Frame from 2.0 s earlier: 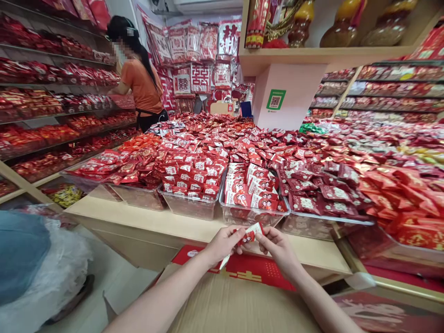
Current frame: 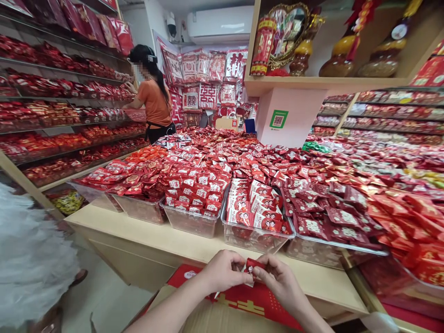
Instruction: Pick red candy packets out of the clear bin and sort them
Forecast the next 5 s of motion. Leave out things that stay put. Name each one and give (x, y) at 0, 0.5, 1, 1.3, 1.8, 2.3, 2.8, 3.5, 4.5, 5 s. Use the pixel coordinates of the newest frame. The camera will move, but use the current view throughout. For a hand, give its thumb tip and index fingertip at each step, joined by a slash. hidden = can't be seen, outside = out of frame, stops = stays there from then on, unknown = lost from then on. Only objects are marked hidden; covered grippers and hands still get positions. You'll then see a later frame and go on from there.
red and white candy packet: (252, 269) (253, 269) (279, 188) (266, 180) (262, 187) (259, 186) (257, 187) hidden hidden hidden
red and white candy packet: (216, 295) hidden hidden hidden hidden hidden hidden (244, 263) (250, 268) (250, 265)
left hand: (254, 281)/(253, 276) (249, 277)/(246, 278) (246, 270)/(247, 268) (243, 271)/(246, 268) (245, 275)/(248, 271) (245, 276)/(248, 272) (247, 269)/(249, 268) (250, 264)/(250, 256) (249, 257)/(241, 264) (246, 252)/(240, 260)
right hand: (255, 269)/(255, 269) (255, 272)/(252, 265) (288, 191)/(286, 187) (270, 180)/(268, 177) (268, 188)/(263, 189) (267, 188)/(259, 185) (268, 188)/(262, 187) (243, 273)/(242, 268) (245, 273)/(246, 261) (247, 271)/(249, 258)

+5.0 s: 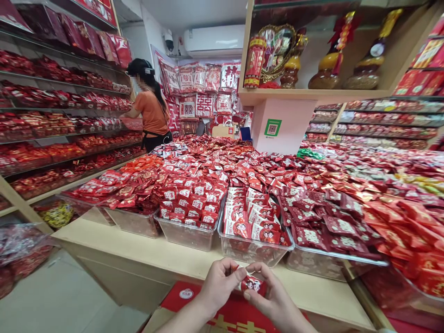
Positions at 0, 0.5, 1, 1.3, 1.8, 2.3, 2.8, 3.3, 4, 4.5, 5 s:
red and white candy packet: (250, 282) (249, 277) (246, 272) (248, 272) (250, 276) (251, 291) (249, 272) (246, 277) (245, 277) (245, 279) (252, 275)
left hand: (245, 268)/(240, 277) (242, 260)/(246, 270) (252, 284)/(248, 256) (250, 277)/(245, 256) (250, 274)/(245, 260) (248, 273)/(250, 275) (249, 287)/(249, 268) (248, 273)/(250, 274) (248, 275)/(247, 277) (247, 275)/(247, 277) (243, 265)/(241, 278)
right hand: (247, 290)/(249, 274) (250, 284)/(249, 278) (258, 277)/(256, 257) (254, 280)/(257, 275) (256, 276)/(260, 279) (257, 290)/(247, 271) (253, 278)/(249, 272) (250, 282)/(248, 280) (249, 283)/(248, 282) (249, 283)/(247, 282) (254, 279)/(251, 277)

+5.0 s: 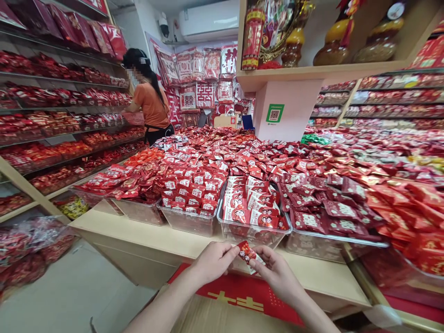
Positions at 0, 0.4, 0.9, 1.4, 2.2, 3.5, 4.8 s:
red and white candy packet: (249, 256) (251, 252) (250, 255) (266, 179) (239, 178) hidden hidden
left hand: (240, 247)/(239, 259) (240, 196)/(243, 193) (239, 188)/(243, 189) (236, 191)/(239, 192) (234, 190)/(237, 187) (247, 190)/(240, 193) (234, 185)/(236, 187)
right hand: (251, 259)/(248, 258) (254, 256)/(251, 254) (254, 258)/(250, 255) (270, 186)/(265, 182) (243, 181)/(240, 181) (239, 181)/(233, 175) (261, 185)/(261, 186)

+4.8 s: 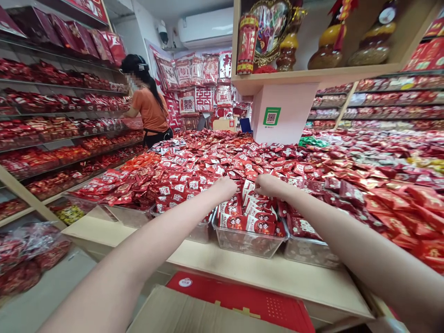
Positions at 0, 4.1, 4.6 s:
red and white candy packet: hidden outside (229, 234)
red and white candy packet: hidden outside (257, 258)
left hand: (231, 191)/(232, 192) outside (229, 241)/(233, 237)
right hand: (258, 190)/(257, 192) outside/(242, 286) (272, 250)/(273, 249)

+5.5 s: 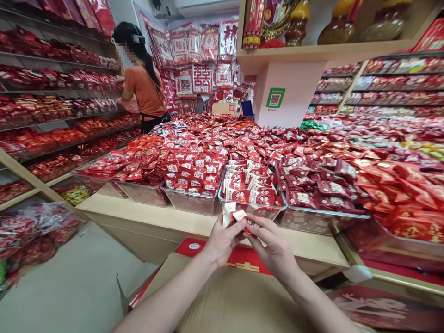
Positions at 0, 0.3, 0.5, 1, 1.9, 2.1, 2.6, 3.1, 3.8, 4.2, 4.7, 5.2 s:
red and white candy packet: (228, 214) (224, 214) (228, 218) (229, 221) (238, 238) (240, 231) (234, 228) (239, 226) (235, 229) (269, 204) (277, 158) (260, 165)
red and white candy packet: (241, 217) (245, 229) (248, 231) (248, 227) (250, 242) (253, 246) (247, 260) (258, 249) (253, 251) (279, 237) hidden hidden
left hand: (244, 221)/(241, 214) (244, 225)/(237, 217) (248, 230)/(240, 223) (243, 228)/(237, 226) (242, 238)/(247, 225) (245, 239)/(250, 230) (239, 224)/(238, 224) (234, 217)/(235, 221) (240, 227)/(238, 223) (240, 184)/(245, 180) (253, 174)/(253, 177) (250, 165)/(251, 168)
right hand: (250, 237)/(243, 230) (253, 228)/(254, 212) (251, 230)/(252, 221) (250, 229)/(246, 223) (247, 229)/(247, 237) (251, 226)/(245, 224) (237, 239)/(238, 249) (251, 226)/(250, 236) (246, 230)/(241, 237) (278, 213)/(270, 216) (287, 160)/(285, 163) (263, 167)/(266, 166)

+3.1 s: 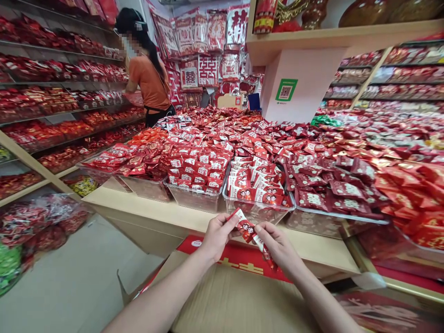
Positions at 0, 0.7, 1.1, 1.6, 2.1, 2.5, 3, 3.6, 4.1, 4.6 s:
red and white candy packet: (243, 226) (239, 228) (277, 204) (287, 154) (267, 161) (260, 164) (261, 164) (261, 164) hidden hidden
red and white candy packet: (264, 250) (258, 252) (287, 239) hidden hidden hidden hidden hidden (314, 256) (256, 257)
left hand: (238, 216)/(239, 220) (245, 226)/(242, 222) (247, 181)/(252, 178) (259, 171)/(259, 174) (256, 162)/(258, 164) (254, 164)/(253, 166) (238, 158)/(242, 157) (245, 155)/(247, 155) (279, 200)/(281, 197) (256, 260)/(254, 255)
right hand: (257, 226)/(255, 236) (251, 230)/(245, 237) (287, 214)/(278, 217) (299, 157)/(295, 160) (270, 163)/(273, 162) (265, 168)/(269, 167) (274, 160)/(275, 160) (316, 195)/(308, 194) (318, 245)/(307, 225) (256, 264)/(253, 259)

